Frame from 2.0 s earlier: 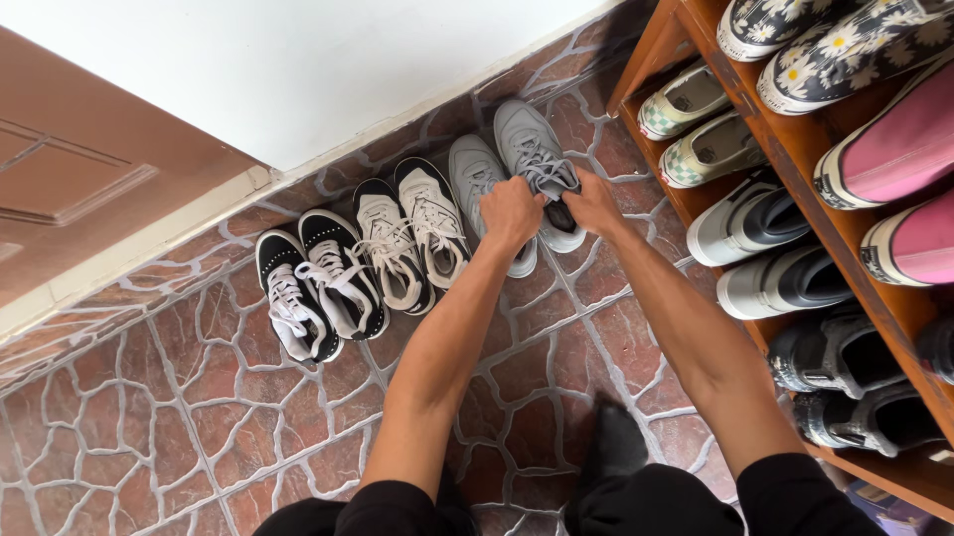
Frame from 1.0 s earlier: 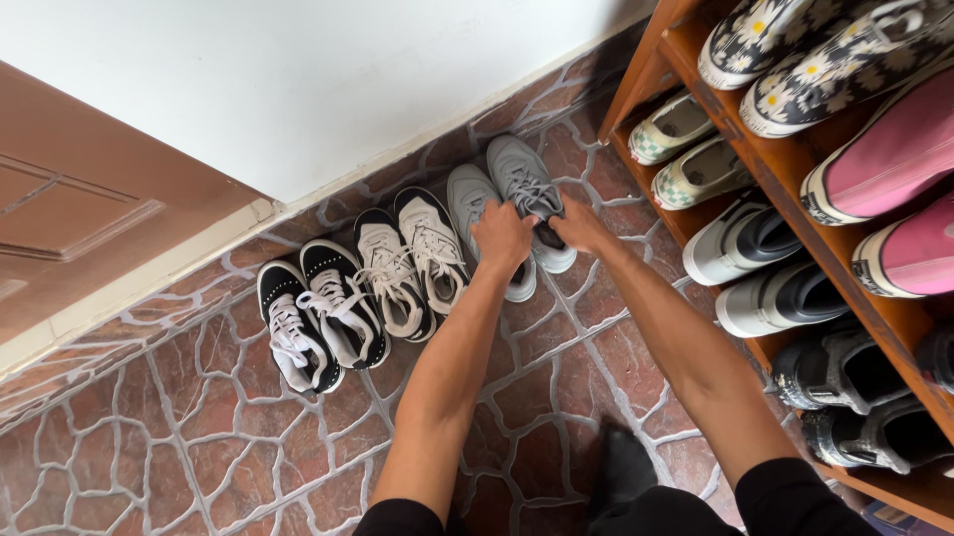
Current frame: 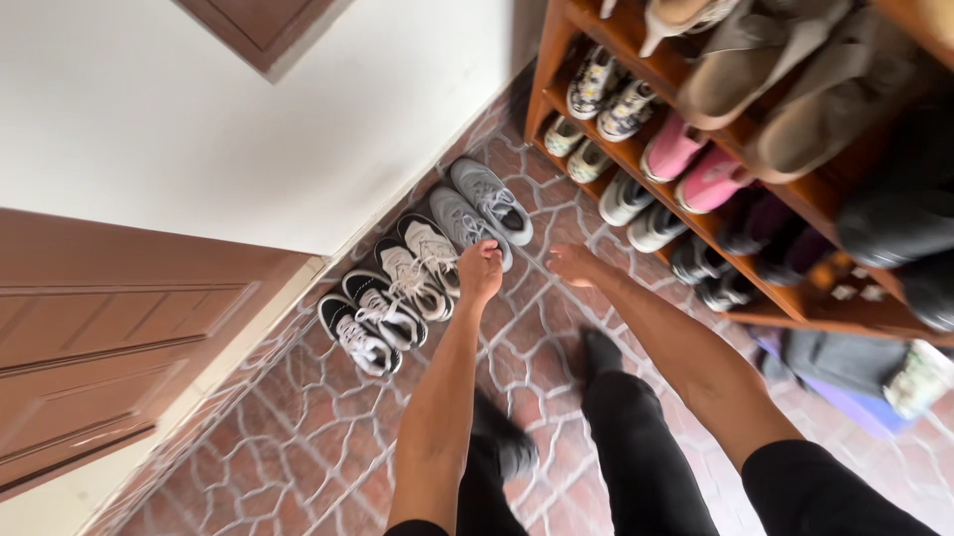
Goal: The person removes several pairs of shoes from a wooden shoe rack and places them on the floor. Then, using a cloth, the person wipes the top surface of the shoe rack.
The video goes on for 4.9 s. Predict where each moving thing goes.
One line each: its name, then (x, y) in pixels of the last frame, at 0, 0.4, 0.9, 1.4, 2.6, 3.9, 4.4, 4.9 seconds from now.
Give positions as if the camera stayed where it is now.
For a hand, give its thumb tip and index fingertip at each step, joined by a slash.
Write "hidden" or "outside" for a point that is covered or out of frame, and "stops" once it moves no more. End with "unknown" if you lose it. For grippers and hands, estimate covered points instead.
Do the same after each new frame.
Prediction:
left hand: (498, 248)/(496, 242) (518, 271)/(521, 263) (552, 197)/(553, 184) outside unknown
right hand: (545, 263)/(546, 245) (627, 301)/(628, 288) (876, 239)/(868, 192) unknown

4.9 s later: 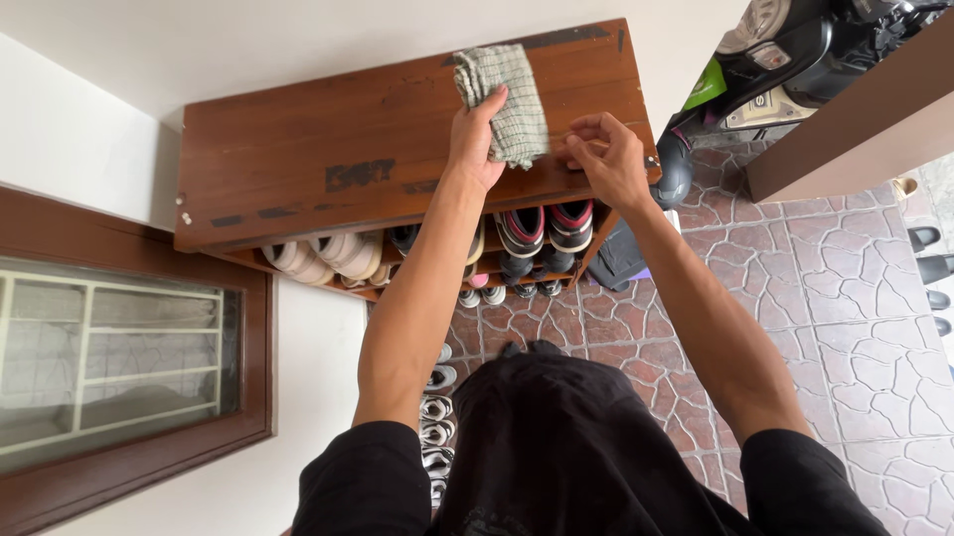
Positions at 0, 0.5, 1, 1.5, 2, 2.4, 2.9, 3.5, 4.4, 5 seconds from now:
green checked cloth: (504, 103) (522, 41) (545, 60) (535, 66) (568, 70) (558, 55) (565, 75) (575, 58) (578, 87) (578, 74)
left hand: (504, 86)/(511, 79) (524, 59)/(513, 25) (584, 68)/(570, 27) (566, 79)/(557, 42) (597, 88)/(593, 46) (590, 66)/(579, 24) (596, 93)/(589, 51) (609, 78)/(605, 36) (611, 110)/(606, 69) (610, 92)/(605, 49)
right hand: (572, 134)/(575, 126) (610, 111)/(612, 88) (614, 101)/(622, 64) (628, 97)/(622, 72) (629, 97)/(622, 71) (627, 95)/(625, 71) (628, 95)/(626, 70) (635, 90)/(629, 74) (638, 102)/(628, 77) (632, 94)/(623, 84)

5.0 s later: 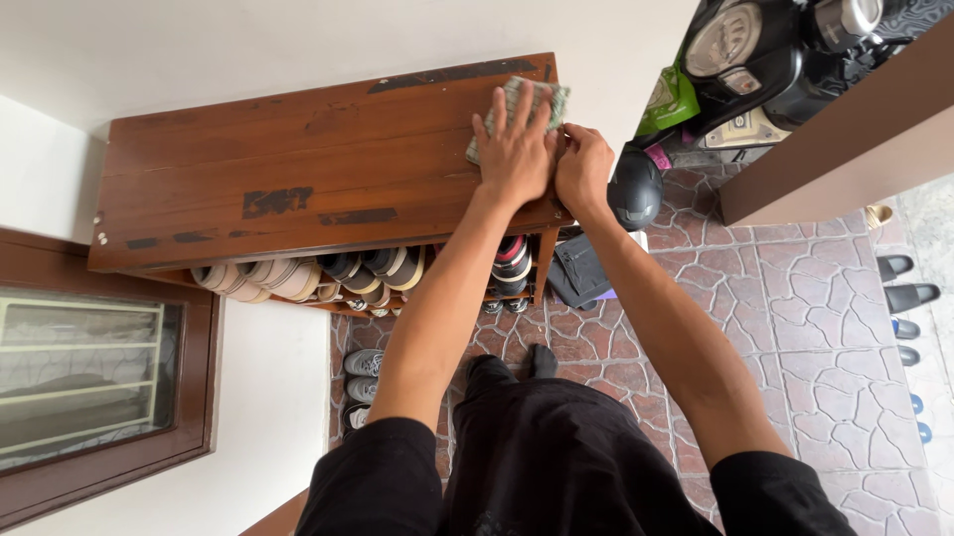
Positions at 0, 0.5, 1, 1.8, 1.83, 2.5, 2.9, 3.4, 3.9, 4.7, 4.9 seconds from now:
green checked cloth: (522, 113) (500, 124) (513, 147) (524, 139) (525, 143) (525, 133) (512, 161) (532, 151) (506, 174) (491, 186) (490, 167)
left hand: (551, 134)/(547, 91) (528, 148)/(523, 103) (539, 179)/(537, 132) (552, 167)/(549, 119) (549, 173)/(547, 125) (554, 154)/(546, 108) (540, 189)/(535, 143) (561, 179)/(556, 131) (438, 143)/(443, 115) (364, 160)/(345, 127) (365, 161)/(345, 128)
right hand: (574, 137)/(566, 126) (576, 140)/(568, 127) (572, 140)/(563, 126) (569, 142)/(561, 129) (569, 142)/(561, 129) (568, 146)/(560, 127) (572, 146)/(566, 128) (569, 154)/(563, 140) (534, 148)/(555, 126) (462, 217)/(479, 168) (446, 196)/(481, 150)

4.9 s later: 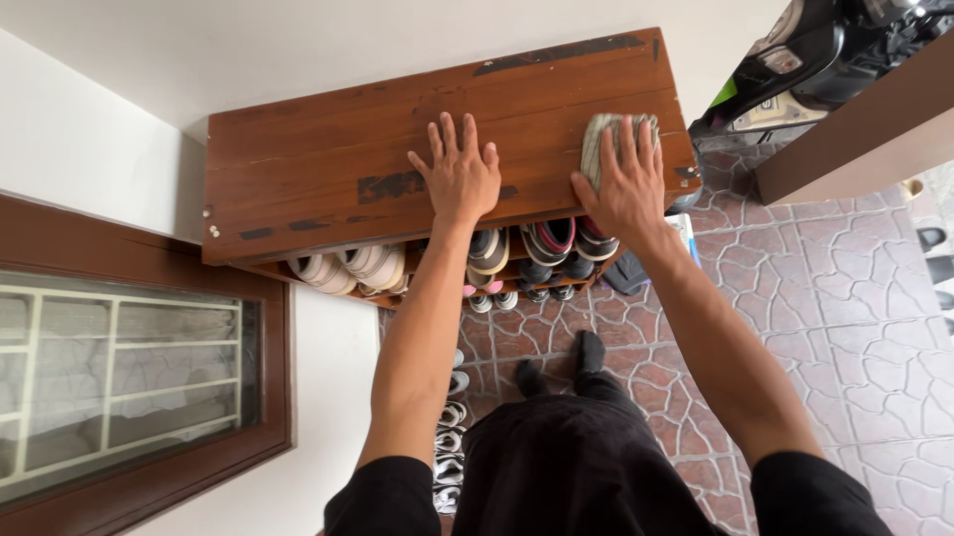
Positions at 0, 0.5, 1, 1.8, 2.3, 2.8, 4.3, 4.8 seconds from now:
green checked cloth: (617, 146) (564, 159) (593, 132) (588, 115) (582, 127) (566, 95) (569, 68) (571, 84)
left hand: (488, 146)/(465, 116) (490, 145)/(467, 113) (490, 148)/(466, 116) (496, 138)/(475, 104) stops
right hand: (577, 176)/(609, 129) (541, 194)/(556, 149) (556, 155)/(583, 112) (556, 143)/(578, 100) (562, 167)/(576, 119) (540, 132)/(555, 83) (544, 101)/(558, 55) (547, 119)/(560, 72)

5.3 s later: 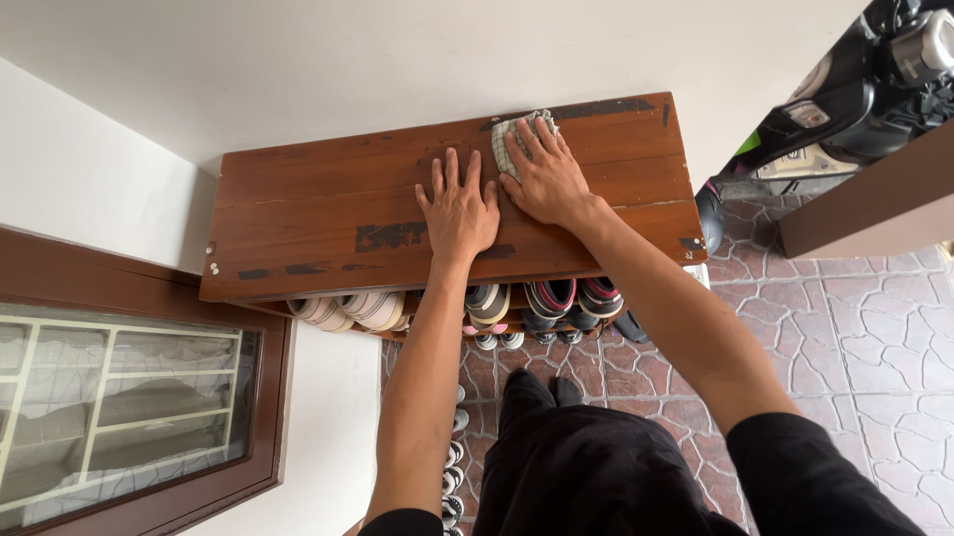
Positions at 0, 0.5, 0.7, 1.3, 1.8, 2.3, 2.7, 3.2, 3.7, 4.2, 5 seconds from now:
green checked cloth: (522, 141) (540, 132) (523, 141) (528, 137) (542, 155) (520, 140) (550, 141) (516, 152) (540, 134) (527, 165) (507, 186)
left hand: (492, 186)/(473, 152) (492, 186)/(475, 153) (491, 185)/(477, 153) (485, 184)/(477, 153) (484, 185)/(476, 154) (483, 186)/(475, 156) (484, 188)/(476, 157) (482, 186)/(474, 157) (484, 187)/(479, 159) (493, 156)/(473, 135) (517, 201)/(508, 166)
right hand: (504, 176)/(513, 131) (515, 161)/(530, 117) (503, 172)/(514, 129) (504, 167)/(517, 124) (521, 189)/(532, 144) (503, 178)/(511, 133) (523, 174)/(538, 129) (499, 191)/(504, 146) (515, 165)/(528, 122) (554, 135)/(559, 109) (582, 152)/(581, 121)

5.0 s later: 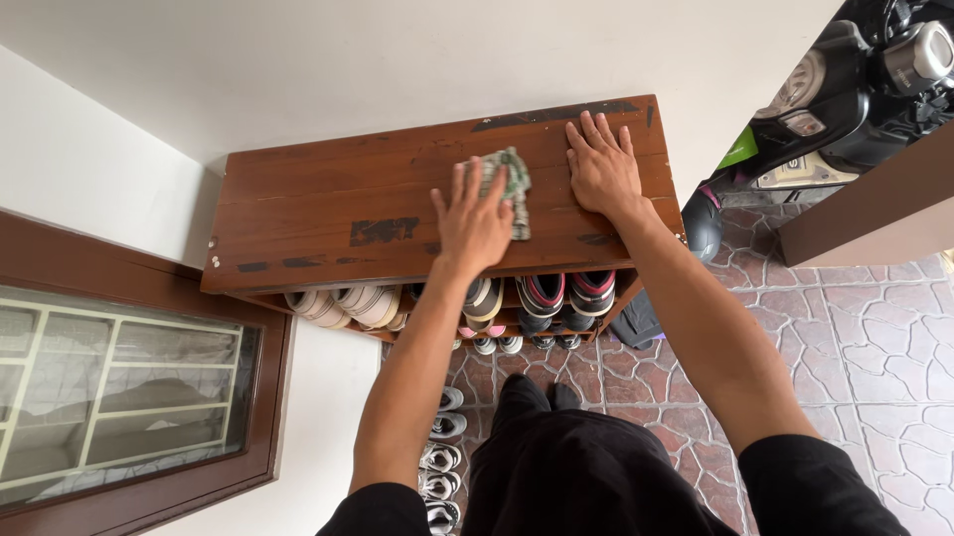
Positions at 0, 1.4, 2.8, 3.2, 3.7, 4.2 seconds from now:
green checked cloth: (499, 188) (510, 176) (492, 177) (521, 187) (501, 187) (517, 218)
left hand: (508, 202)/(500, 169) (536, 192)/(527, 158) (514, 195)/(499, 160) (543, 216)/(534, 174) (524, 205)/(510, 169) (533, 244)/(527, 207)
right hand: (572, 154)/(571, 124) (564, 156)/(567, 125) (561, 175)/(567, 147) (566, 189)/(575, 158) (568, 200)/(573, 170) (569, 198)/(570, 170)

